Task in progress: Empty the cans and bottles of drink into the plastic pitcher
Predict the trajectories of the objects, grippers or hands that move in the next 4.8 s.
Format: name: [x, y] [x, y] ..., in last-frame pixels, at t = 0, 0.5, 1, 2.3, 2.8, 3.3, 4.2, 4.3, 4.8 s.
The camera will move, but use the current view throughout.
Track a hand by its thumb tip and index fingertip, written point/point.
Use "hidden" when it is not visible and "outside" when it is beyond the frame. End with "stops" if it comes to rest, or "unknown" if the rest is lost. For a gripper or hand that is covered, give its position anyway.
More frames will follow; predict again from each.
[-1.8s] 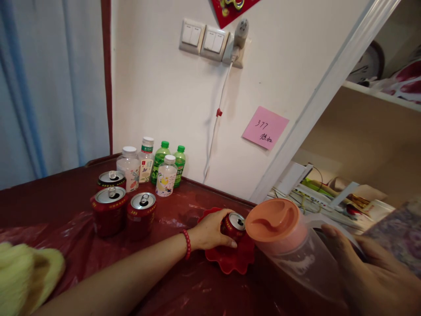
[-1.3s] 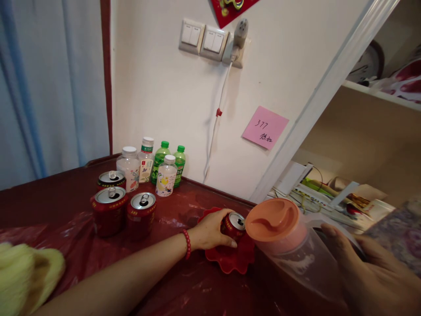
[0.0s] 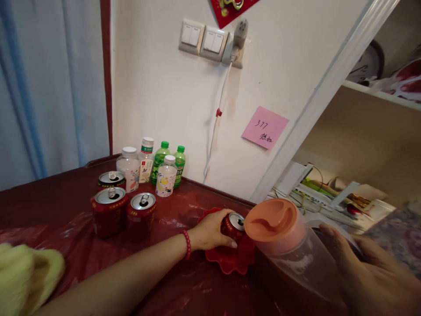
clear plastic pitcher with orange lid: [293, 255] [294, 255] [294, 256] [294, 256] [295, 256] [292, 255] [287, 247] [287, 243] [286, 236]
left hand: [237, 252]/[239, 217] [236, 252]/[238, 217] [236, 252]/[239, 217] [236, 252]/[239, 217] [236, 252]/[239, 217] [236, 252]/[239, 217] [235, 245]/[235, 209] [236, 245]/[236, 211] [240, 239]/[237, 213]
right hand: [326, 226]/[331, 238] [325, 225]/[330, 235] [326, 225]/[330, 234] [325, 225]/[330, 236] [328, 226]/[332, 237] [324, 226]/[330, 236] [335, 223]/[330, 244] [338, 223]/[330, 245] [346, 229]/[325, 245]

